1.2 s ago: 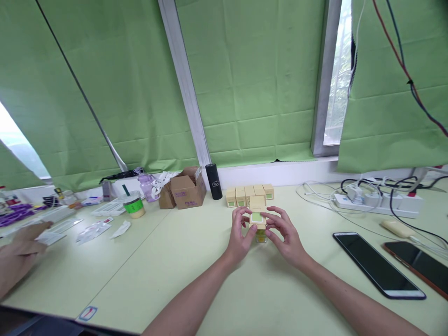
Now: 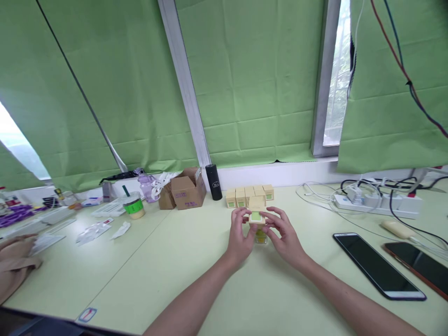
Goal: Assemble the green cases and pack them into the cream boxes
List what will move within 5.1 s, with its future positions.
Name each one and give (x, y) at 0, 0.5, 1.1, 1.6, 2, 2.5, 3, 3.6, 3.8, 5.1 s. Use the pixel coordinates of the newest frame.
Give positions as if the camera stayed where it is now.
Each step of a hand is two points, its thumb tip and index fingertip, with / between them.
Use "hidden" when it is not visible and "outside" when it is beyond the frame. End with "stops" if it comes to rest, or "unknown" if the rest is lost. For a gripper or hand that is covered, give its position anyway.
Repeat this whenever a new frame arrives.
small cream cardboard box: (257, 213) (254, 207) (241, 211) (252, 228) (253, 229) (258, 232) (262, 237) stops
green and clear plastic case: (260, 236) (260, 236) (260, 236) (268, 228) (268, 228) (275, 210) (265, 214) (265, 219) (263, 225) (261, 233)
left hand: (255, 223)/(252, 214) (252, 222)/(248, 210) (243, 216)/(236, 210) (249, 233)/(246, 220) (245, 217)/(246, 217) (245, 224)/(247, 212) (250, 230)/(254, 215) stops
right hand: (266, 226)/(260, 214) (263, 233)/(257, 215) (266, 237)/(257, 221) (274, 233)/(268, 223) (273, 233)/(268, 226) (277, 214)/(280, 205) (271, 220)/(268, 207) (270, 225)/(264, 213) (269, 228)/(264, 218) (263, 225)/(261, 231)

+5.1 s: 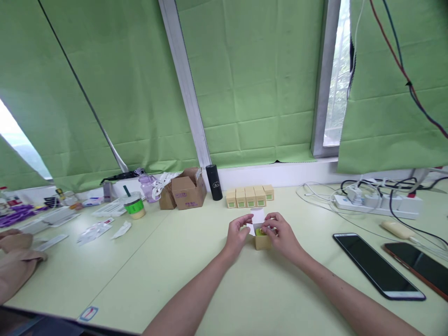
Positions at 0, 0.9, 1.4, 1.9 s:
left hand: (249, 231)/(254, 216) (253, 226)/(253, 216) (258, 226)/(253, 217) (258, 228)/(253, 218)
right hand: (263, 225)/(261, 231) (274, 221)/(272, 216) stops

